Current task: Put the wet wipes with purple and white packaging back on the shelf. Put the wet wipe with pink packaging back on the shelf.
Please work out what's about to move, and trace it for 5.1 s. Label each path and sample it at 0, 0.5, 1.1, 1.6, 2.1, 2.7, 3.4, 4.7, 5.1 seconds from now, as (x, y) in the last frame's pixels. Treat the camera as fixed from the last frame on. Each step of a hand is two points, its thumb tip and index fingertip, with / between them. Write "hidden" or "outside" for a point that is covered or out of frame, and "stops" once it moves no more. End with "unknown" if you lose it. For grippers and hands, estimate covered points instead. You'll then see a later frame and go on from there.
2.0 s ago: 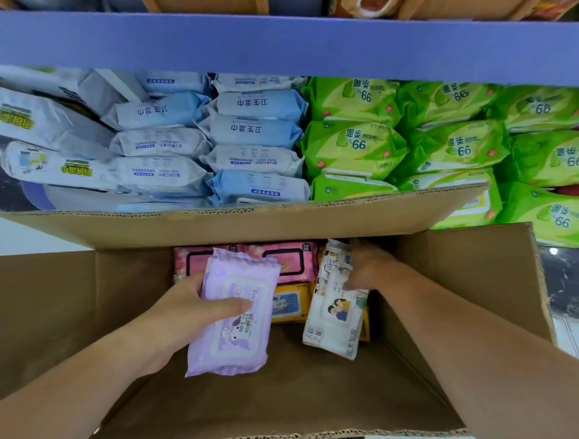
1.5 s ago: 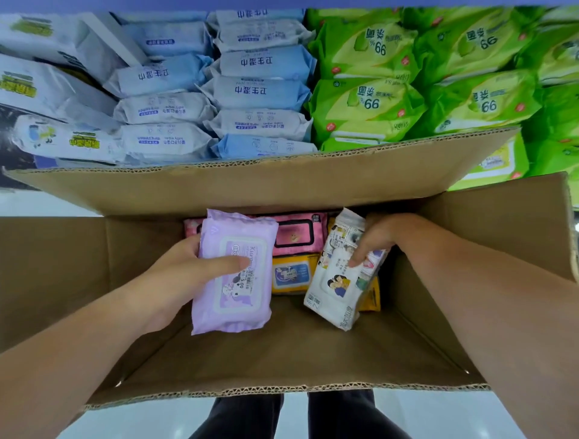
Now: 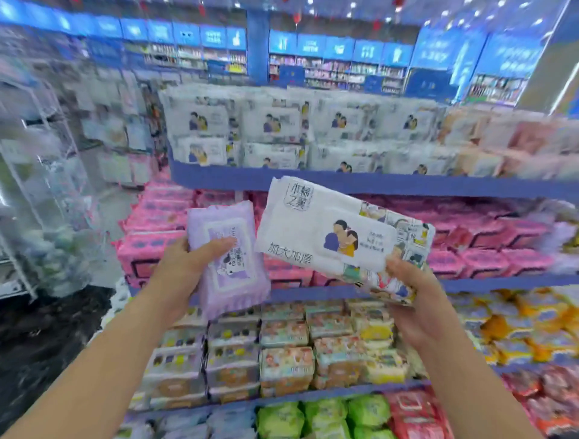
purple wet wipes pack: (228, 258) (312, 105) (341, 126) (375, 131) (492, 186) outside outside outside outside
white wet wipes pack with family picture: (344, 240) (404, 99) (350, 123) stops
left hand: (234, 238)/(231, 231) (330, 84)/(298, 90) (355, 107)/(320, 110) (377, 117)/(351, 110) (488, 177)/(466, 185) outside outside outside/(569, 243) outside/(578, 312)
right hand: (386, 259)/(377, 237) (451, 94)/(457, 88) (381, 118)/(396, 116) (411, 139)/(400, 141) (517, 195)/(500, 193) outside outside outside outside

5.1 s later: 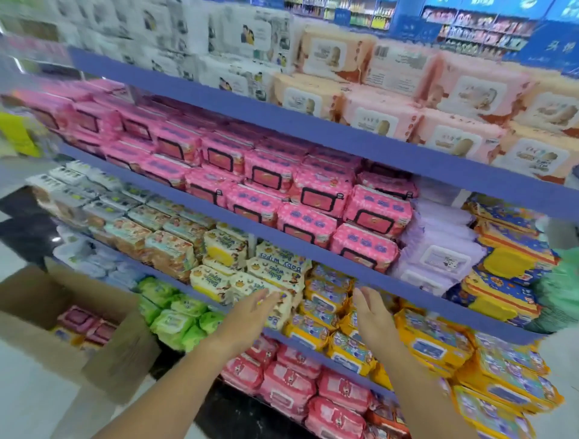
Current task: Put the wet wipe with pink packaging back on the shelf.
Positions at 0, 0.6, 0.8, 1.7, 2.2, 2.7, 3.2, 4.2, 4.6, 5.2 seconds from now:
pink wet wipes pack with black-rimmed lid: (77, 318) (77, 318) (77, 318) (77, 318) (76, 317) (79, 322) (79, 321) (74, 317) (45, 301) outside
pink wet wipes pack with black-rimmed lid: (102, 331) (102, 331) (102, 331) (102, 331) (104, 337) (101, 339) (101, 336) (92, 333) (69, 318) outside
left hand: (281, 287)/(272, 281) outside outside (43, 277)/(46, 282) (62, 317)/(60, 319) (76, 320)/(75, 322) (77, 318)/(72, 318) (74, 315)/(71, 315) (39, 295)/(42, 297) outside
right hand: (356, 289)/(358, 284) (37, 275)/(59, 273) (8, 264)/(30, 269) (77, 294)/(84, 301) (106, 325)/(121, 335) (98, 330)/(118, 334) (101, 332)/(111, 331) (85, 323)/(110, 330) (66, 313)/(82, 316) outside/(23, 214)

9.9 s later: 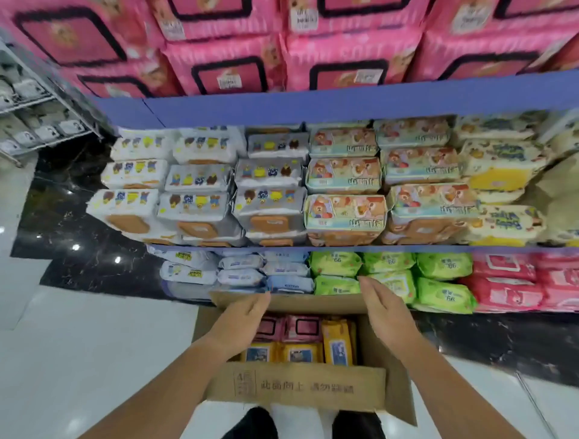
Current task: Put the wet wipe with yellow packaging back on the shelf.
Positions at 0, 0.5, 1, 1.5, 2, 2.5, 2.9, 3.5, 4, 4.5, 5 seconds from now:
small yellow wet wipes pack: (300, 354) (300, 354) (300, 354) (300, 354) (300, 356) (303, 358) (306, 359) (272, 365) (317, 360) hidden hidden
large yellow wet wipes pack: (337, 344) (337, 344) (337, 344) (337, 344) (338, 354) (336, 356) (337, 357) (347, 376) outside hidden hidden
brown cardboard box: (303, 355) (301, 350) (300, 368) (293, 351) stops
left hand: (269, 295)/(273, 295) (252, 372)/(253, 366) (274, 416)/(271, 424) (272, 355)/(278, 369) (290, 348)/(284, 347) (301, 357)/(285, 347) (304, 356)/(298, 358) (273, 368)/(264, 348) (305, 352)/(307, 321) unknown
right hand: (364, 286)/(359, 280) (331, 357)/(330, 373) (342, 419)/(339, 436) (342, 363)/(338, 368) (330, 358)/(345, 355) (325, 360)/(339, 354) (327, 356)/(339, 354) (338, 373)/(355, 365) outside unknown

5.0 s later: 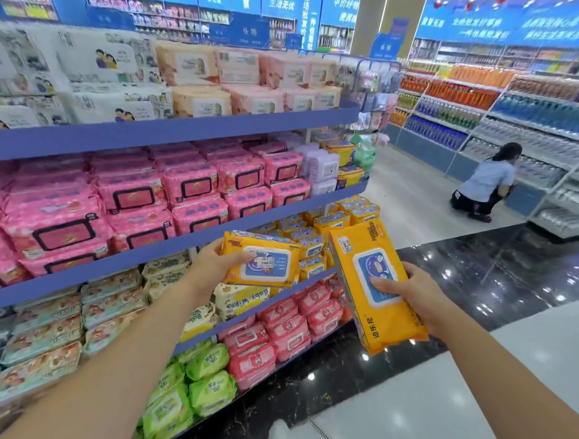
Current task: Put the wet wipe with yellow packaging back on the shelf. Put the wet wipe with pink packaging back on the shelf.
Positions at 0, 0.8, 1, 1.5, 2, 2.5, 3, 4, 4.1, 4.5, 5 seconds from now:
small yellow wet wipes pack: (261, 261) (321, 222) (332, 218) (335, 214) (328, 218) (295, 244) (281, 254) (285, 253) (285, 253) (285, 253) hidden
large yellow wet wipes pack: (377, 283) (362, 235) (359, 237) (338, 238) (344, 229) (344, 230) (344, 230) (344, 230) (344, 230) (344, 230) hidden
left hand: (255, 253)/(252, 246) (321, 219)/(311, 218) (330, 219)/(324, 216) (340, 212)/(326, 215) (331, 214)/(318, 219) (293, 241)/(279, 237) (277, 260)/(266, 249) (273, 250)/(267, 258) (271, 253)/(267, 261) (250, 311)/(247, 322) outside
right hand: (370, 281)/(376, 267) (365, 223)/(363, 216) (365, 225)/(358, 213) (351, 229)/(340, 221) (340, 219)/(334, 214) (304, 243)/(297, 232) (297, 254)/(292, 245) (308, 235)/(307, 242) (308, 235)/(305, 243) (272, 281)/(264, 288) outside

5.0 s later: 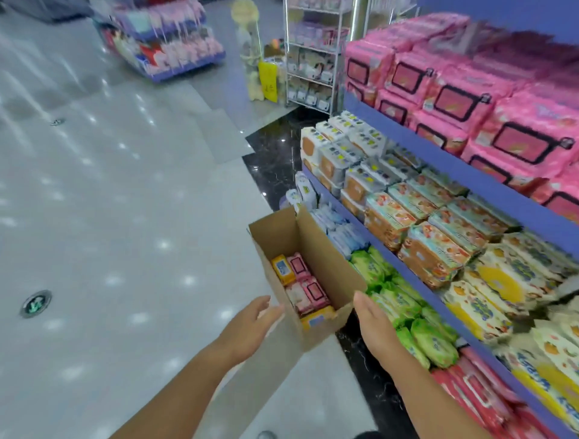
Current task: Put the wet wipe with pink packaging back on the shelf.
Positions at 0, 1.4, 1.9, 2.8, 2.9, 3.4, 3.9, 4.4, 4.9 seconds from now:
pink wet wipes pack with black-rimmed lid: (298, 265) (298, 265) (298, 266) (298, 270) (299, 271) (297, 259) (290, 216) (319, 122) (409, 57)
pink wet wipes pack with black-rimmed lid: (313, 291) (313, 291) (314, 291) (313, 289) (314, 290) (309, 280) (301, 239) (339, 144) (508, 71)
left hand: (279, 298)/(271, 291) (285, 253)/(288, 253) (296, 259)/(296, 258) (300, 271)/(294, 265) (300, 270)/(294, 262) (298, 257)/(295, 254) (284, 205)/(289, 204) (301, 102)/(318, 111) (379, 29)/(397, 37)
right hand: (352, 294)/(352, 290) (308, 273)/(305, 280) (315, 288)/(319, 306) (313, 285)/(317, 293) (313, 286)/(318, 293) (308, 278)/(312, 283) (300, 238)/(310, 241) (331, 137)/(362, 152) (499, 55)/(555, 86)

